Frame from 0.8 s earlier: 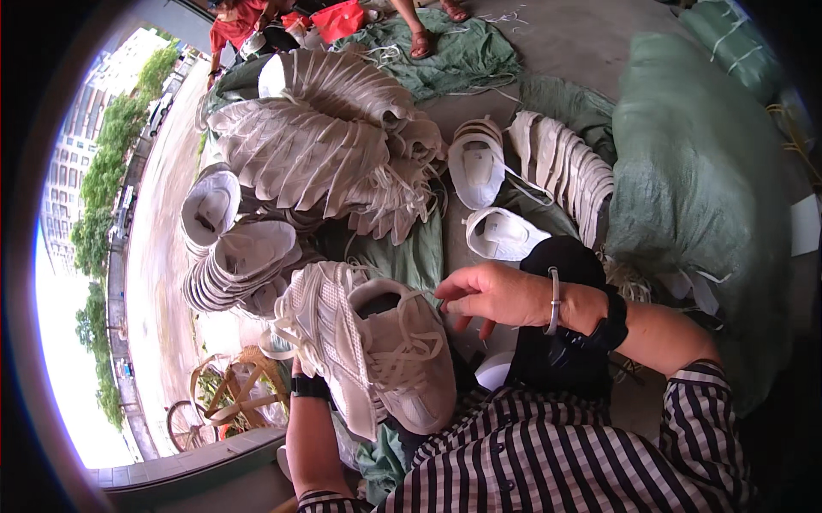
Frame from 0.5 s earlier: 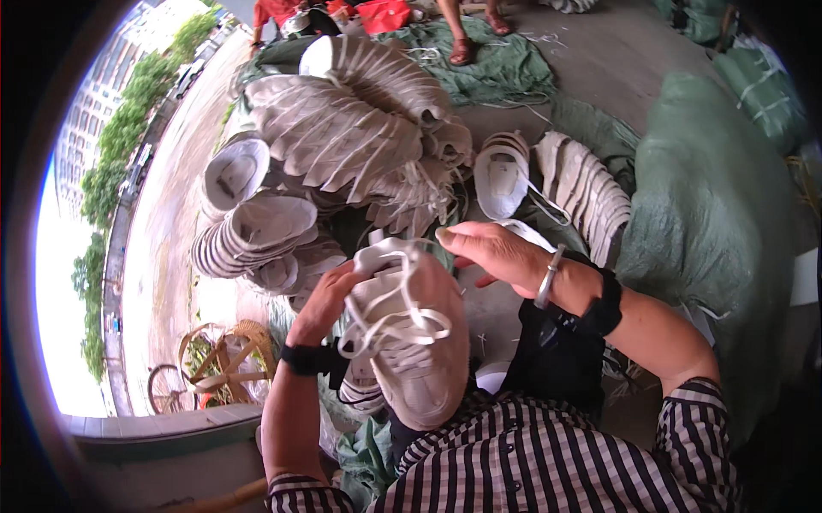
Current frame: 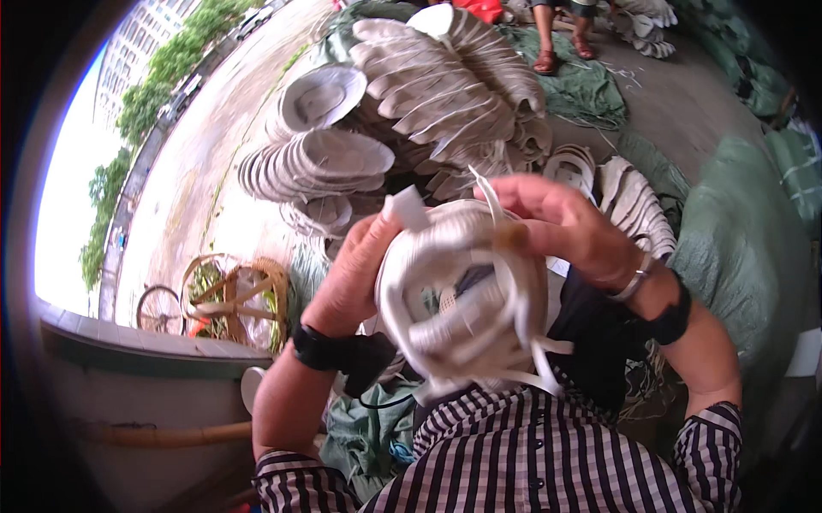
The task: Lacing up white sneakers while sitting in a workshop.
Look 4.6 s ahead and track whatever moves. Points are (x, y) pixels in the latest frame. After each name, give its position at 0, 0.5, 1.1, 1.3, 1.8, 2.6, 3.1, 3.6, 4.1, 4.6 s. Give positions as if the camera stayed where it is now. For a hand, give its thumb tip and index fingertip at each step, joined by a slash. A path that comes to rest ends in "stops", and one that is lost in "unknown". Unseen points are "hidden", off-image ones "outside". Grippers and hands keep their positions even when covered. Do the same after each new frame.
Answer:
laced white sneaker uppers: (462, 292) (383, 240) (375, 320) (390, 314) (401, 307) stops
unlaced white sneaker upper: (569, 248) (569, 248) (569, 248) (569, 248) (569, 248) (568, 202) (567, 223) (582, 266) (575, 271) (614, 285)
short stack of white sneaker uppers: (569, 171) (569, 171) (569, 171) (569, 171) (569, 171) (569, 171) (575, 184) (596, 227) (588, 233) (585, 228)
left hand: (390, 199)/(447, 221) (418, 299)/(415, 293) (398, 351)/(393, 349) (411, 353)/(408, 339) (406, 333)/(403, 320) (425, 330)/(389, 283) (427, 308)/(402, 271) (433, 323)/(422, 288) (435, 310)/(427, 279) (478, 321)/(440, 264)
right hand: (516, 240)/(480, 204) (545, 274)/(536, 243) (613, 267)/(611, 246) (648, 250)/(636, 244) (586, 282)/(596, 274) (587, 202)/(598, 201) (580, 215)/(584, 213) (601, 277)/(610, 263) (591, 263)/(594, 255) (636, 278)/(643, 276)

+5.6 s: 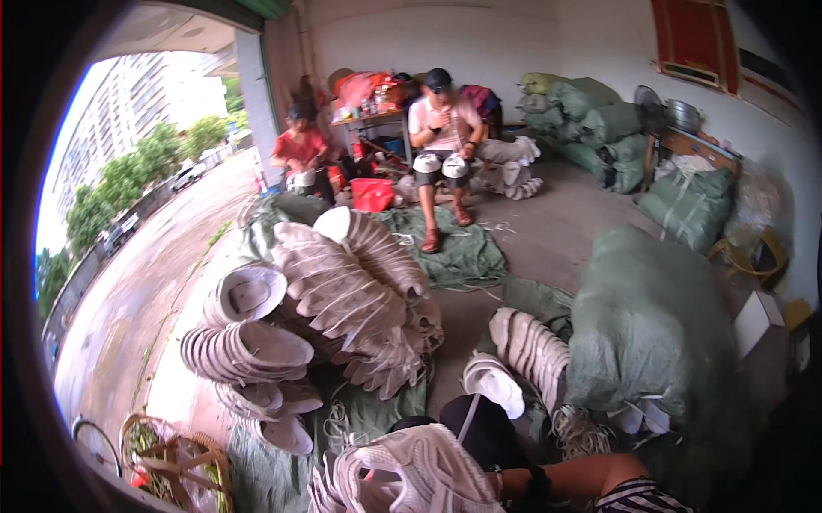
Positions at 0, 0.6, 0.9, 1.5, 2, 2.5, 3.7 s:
unlaced white sneaker upper: (379, 477) (385, 488) (393, 482) (399, 481) (403, 483) (401, 488) (399, 491)
unlaced white sneaker upper: (439, 468) (481, 449) (485, 456) (507, 438) (532, 431) (508, 430) (494, 446)
left hand: (367, 447)/(379, 429) (334, 475)/(353, 452) (340, 478)/(364, 455) (370, 468)/(404, 448) (400, 472)/(440, 455) (405, 474)/(427, 456) (409, 470)/(415, 450)
right hand: (509, 492)/(496, 480) (476, 424)/(449, 431) (475, 421)/(439, 425) (513, 372)/(501, 376) (575, 353)/(578, 355) (549, 399)/(545, 401) (478, 421)/(468, 418)

